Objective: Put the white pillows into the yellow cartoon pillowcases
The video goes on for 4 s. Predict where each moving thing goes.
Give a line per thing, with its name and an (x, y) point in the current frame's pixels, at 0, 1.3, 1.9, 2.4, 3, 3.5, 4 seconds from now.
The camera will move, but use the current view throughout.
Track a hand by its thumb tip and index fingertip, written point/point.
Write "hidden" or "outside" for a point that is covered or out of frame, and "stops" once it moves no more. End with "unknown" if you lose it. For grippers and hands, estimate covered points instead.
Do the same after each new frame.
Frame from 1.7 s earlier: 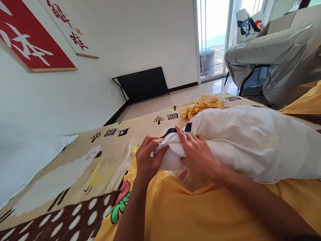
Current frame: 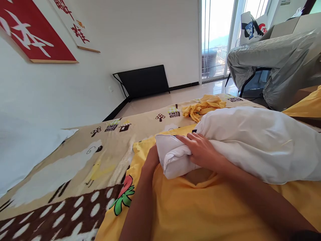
white pillow: (248, 144) (252, 143) (249, 143) (256, 141) (259, 143) (269, 148) (258, 151)
yellow cartoon pillowcase: hidden (193, 199) (195, 202) (204, 198) (202, 194) (187, 204) (169, 226)
right hand: (193, 151)/(177, 139) (197, 138)/(183, 124) (187, 156)/(176, 147) (187, 145)/(179, 142) (188, 149)/(178, 135) (177, 150)/(172, 145) (168, 165)/(162, 147)

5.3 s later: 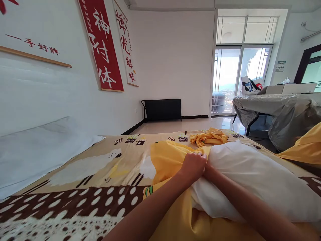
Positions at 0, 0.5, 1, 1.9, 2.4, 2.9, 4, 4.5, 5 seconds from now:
white pillow: hidden (244, 180) (242, 172) (238, 172) (239, 172) (242, 173) (242, 176) (241, 171) (232, 168)
yellow cartoon pillowcase: (176, 204) (172, 185) (170, 171) (174, 208) (174, 189) (192, 207) (193, 194) (189, 182) (191, 178)

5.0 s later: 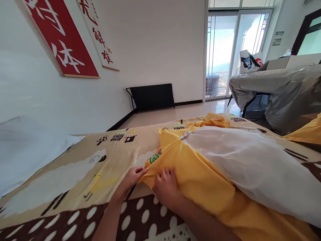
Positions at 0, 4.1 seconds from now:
right hand: (153, 183)/(156, 179) (172, 175)/(171, 180)

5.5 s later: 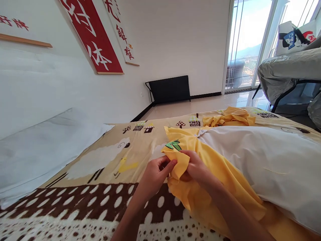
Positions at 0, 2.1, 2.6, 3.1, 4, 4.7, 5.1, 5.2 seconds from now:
yellow cartoon pillowcase: (213, 177) (192, 180) (188, 181) (214, 175) (215, 176) (207, 177) stops
right hand: (174, 164)/(176, 163) (203, 155)/(207, 158) (195, 148)/(195, 145) (233, 151)/(234, 151) (165, 163)/(166, 164) (160, 159)/(162, 164) (165, 166)/(162, 166) (165, 166)/(162, 166)

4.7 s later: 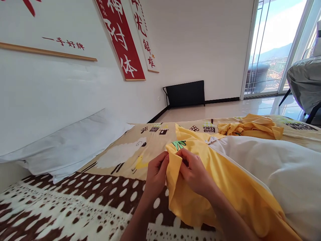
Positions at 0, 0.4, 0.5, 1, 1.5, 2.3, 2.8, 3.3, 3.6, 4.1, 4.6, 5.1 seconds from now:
yellow cartoon pillowcase: (223, 187) (223, 187) (224, 186) (225, 184) (221, 184) (220, 188) (210, 191) (204, 200) (207, 199) (198, 199) (200, 205) (201, 199)
left hand: (171, 156)/(173, 165) (171, 155)/(167, 166) (170, 154)/(167, 164) (181, 179)/(176, 151) (171, 159)/(168, 168) (159, 165)/(152, 168) (153, 156)/(153, 154) (148, 155)/(152, 156) (148, 158)/(150, 159) (150, 160)/(146, 156) (198, 177)/(204, 174) (196, 171)/(201, 170)
right hand: (176, 161)/(177, 166) (180, 169)/(177, 168) (180, 168)/(177, 168) (182, 158)/(181, 159) (176, 156)/(178, 161) (172, 164)/(171, 167) (225, 145)/(229, 145) (208, 182)/(207, 180) (217, 178)/(220, 179) (207, 186)/(207, 192) (202, 193)/(206, 192) (210, 189)/(217, 193)

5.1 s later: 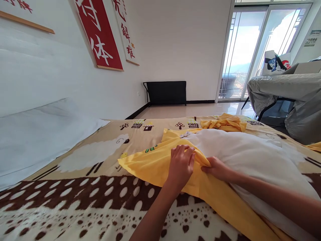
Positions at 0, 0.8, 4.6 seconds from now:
white pillow: (251, 167) (259, 170) (281, 145)
yellow cartoon pillowcase: (196, 177) (188, 172) (208, 138)
left hand: (192, 154)/(195, 154) (186, 171)/(188, 169) (200, 200)/(197, 223)
right hand: (202, 169)/(207, 171) (199, 182)/(200, 180) (240, 78)/(237, 82)

